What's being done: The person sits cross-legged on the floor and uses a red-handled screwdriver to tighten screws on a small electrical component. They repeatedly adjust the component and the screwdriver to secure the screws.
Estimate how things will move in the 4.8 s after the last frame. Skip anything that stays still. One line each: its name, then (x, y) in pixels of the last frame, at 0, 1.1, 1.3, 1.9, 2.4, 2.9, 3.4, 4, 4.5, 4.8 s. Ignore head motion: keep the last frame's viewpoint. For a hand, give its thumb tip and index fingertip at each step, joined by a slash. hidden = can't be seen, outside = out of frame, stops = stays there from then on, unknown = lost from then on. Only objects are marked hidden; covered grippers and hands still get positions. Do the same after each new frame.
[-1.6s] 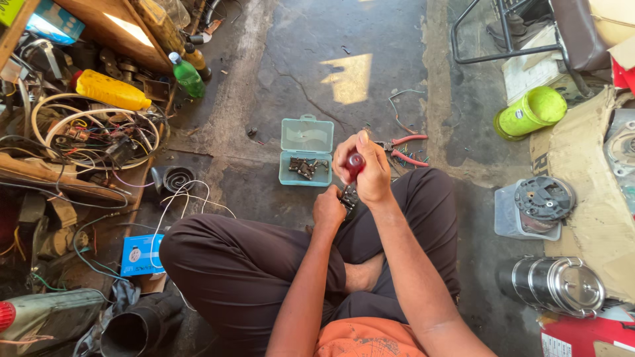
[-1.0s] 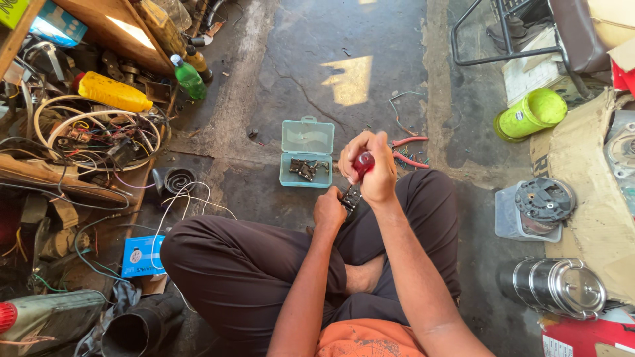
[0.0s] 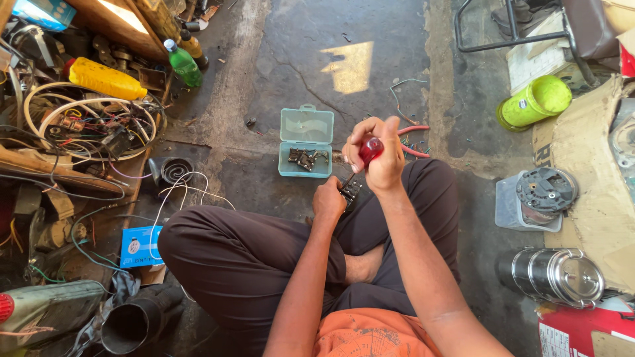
red-handled screwdriver: (367, 156) (373, 162) (377, 165) (376, 143) (397, 135) (390, 139) stops
right hand: (397, 120)/(360, 140) (351, 177)/(353, 167) (346, 179)/(354, 176) (352, 154)/(355, 157) (367, 127)/(362, 136) (346, 171)/(353, 166) (355, 189)/(361, 185) (357, 189)/(358, 185) (357, 188)/(356, 184) (354, 179)/(355, 173)

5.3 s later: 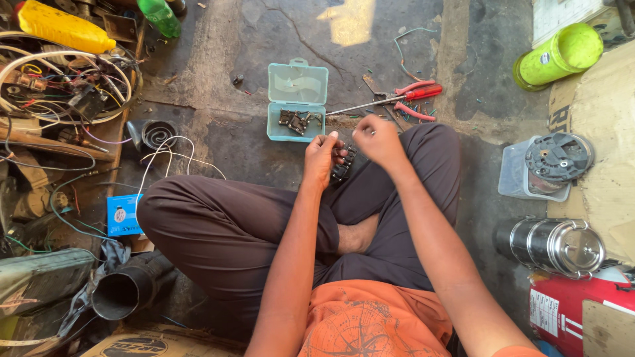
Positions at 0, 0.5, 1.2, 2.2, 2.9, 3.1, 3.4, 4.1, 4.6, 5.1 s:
left hand: (334, 132)/(333, 141) (342, 152)/(340, 146) (342, 150)/(339, 147) (346, 148)/(336, 150) (344, 152)/(340, 147) (344, 148)/(336, 150) (344, 152)/(339, 148) (345, 145)/(335, 145) (349, 165)/(329, 149) (349, 170)/(330, 149)
right hand: (350, 128)/(353, 127) (344, 149)/(354, 145) (346, 149)/(352, 144) (348, 150)/(350, 143) (348, 150)/(355, 143) (351, 152)/(352, 142) (349, 150)/(352, 143) (349, 151)/(348, 142) (376, 111)/(370, 113) (346, 145)/(351, 142)

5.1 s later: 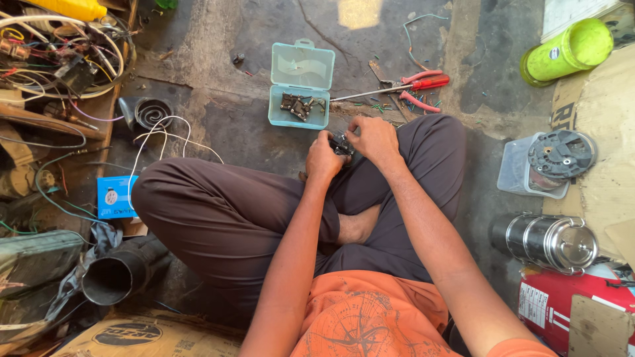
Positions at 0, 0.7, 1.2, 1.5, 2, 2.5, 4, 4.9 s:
left hand: (348, 159)/(329, 137) (349, 159)/(329, 136) (348, 160)/(329, 137) (348, 151)/(330, 133) (348, 152)/(336, 133) (334, 146)/(336, 132) (340, 141)/(329, 124) (340, 143)/(327, 126)
right hand: (347, 133)/(352, 130) (350, 136)/(348, 124) (349, 134)/(348, 129) (347, 132)/(346, 127) (368, 106)/(363, 108) (342, 137)/(343, 131) (347, 133)/(354, 129) (350, 134)/(348, 126)

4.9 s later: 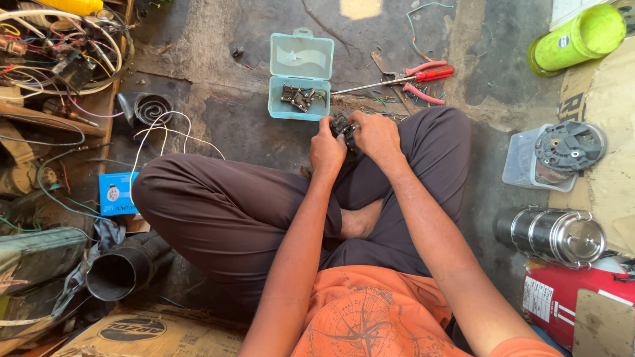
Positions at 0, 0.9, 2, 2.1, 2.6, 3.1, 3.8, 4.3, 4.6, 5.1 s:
small black plastic cover piece: hidden hidden hidden hidden hidden hidden hidden (342, 121) (341, 123) (331, 106)
left hand: (342, 136)/(330, 119) (341, 134)/(329, 119) (341, 133)/(331, 119) (336, 130)/(332, 118) (336, 130)/(332, 119) (336, 130)/(332, 120) (336, 130)/(332, 120) (325, 131)/(324, 125) (324, 127)/(324, 123) (327, 122)/(329, 125)
right hand: (353, 128)/(350, 119) (353, 129)/(353, 118) (362, 103)/(356, 104) (345, 118)/(349, 115) (343, 131)/(343, 122) (342, 129)/(353, 122) (342, 124)/(345, 117) (335, 127)/(351, 109) (332, 132)/(351, 117) (341, 108)/(353, 105)

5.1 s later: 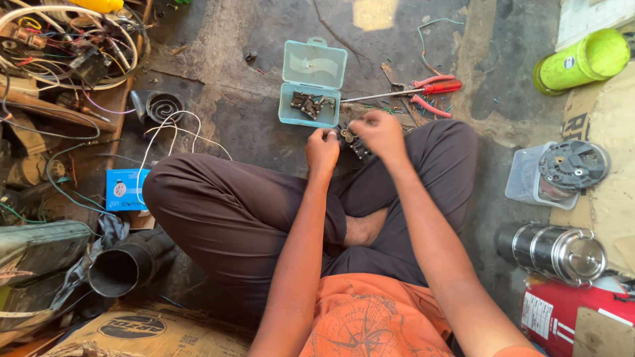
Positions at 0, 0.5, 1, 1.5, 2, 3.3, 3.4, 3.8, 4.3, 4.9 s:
black electrical component with metal terminals: (356, 143) (356, 143) (356, 143) (346, 136) (335, 119) (344, 130) (345, 130) stops
small black plastic cover piece: (339, 114) (328, 92) (320, 107) stops
left hand: (333, 129)/(334, 132) (294, 61)/(306, 76) (293, 74)/(306, 83) (306, 90)/(309, 94) (309, 113)/(332, 110) (331, 115)/(344, 115) (334, 115)/(345, 113) (336, 116)/(347, 112) (330, 112)/(342, 113) (342, 116)/(349, 112)
right hand: (348, 117)/(361, 114) (318, 68)/(307, 88) (330, 89)/(328, 85) (345, 154)/(352, 112) (334, 123)/(342, 96) (351, 116)/(353, 114) (352, 117)/(356, 115) stops

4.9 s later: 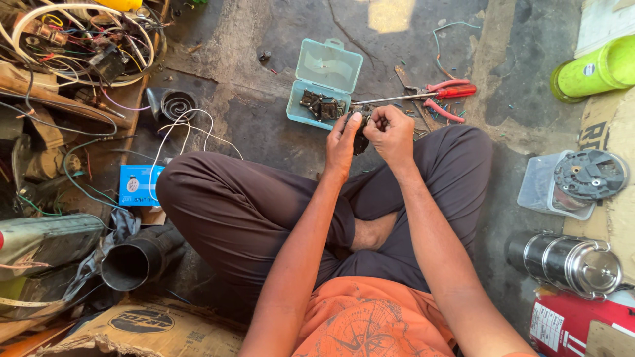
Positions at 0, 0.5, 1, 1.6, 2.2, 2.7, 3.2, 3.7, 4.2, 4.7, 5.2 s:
red-handled screwdriver: (425, 95) (425, 95) (425, 97) (450, 82) (441, 152) (434, 149) (431, 144) (432, 144) (438, 145) (430, 139) (421, 138)
black electrical component with metal terminals: (360, 134) (356, 137) (358, 152) (366, 164) (370, 152) (372, 150) (371, 149) stops
left hand: (354, 118)/(361, 114) (341, 117)/(357, 120) (358, 143)/(349, 146) (360, 158)/(367, 142) (379, 154)/(376, 134) (377, 148)/(377, 141) (377, 146)/(375, 138) (381, 158)/(372, 141) (379, 155)/(370, 138) (376, 149)/(370, 138) (374, 147)/(370, 138)
right hand: (366, 118)/(371, 115) (404, 86)/(406, 85) (437, 89)/(453, 82) (473, 56)/(515, 41) (464, 155)/(508, 137) (454, 152)/(489, 138) (441, 140)/(478, 126) (468, 129)/(475, 123) (501, 138)/(481, 143) (490, 125)/(460, 131) (470, 127)/(448, 128)

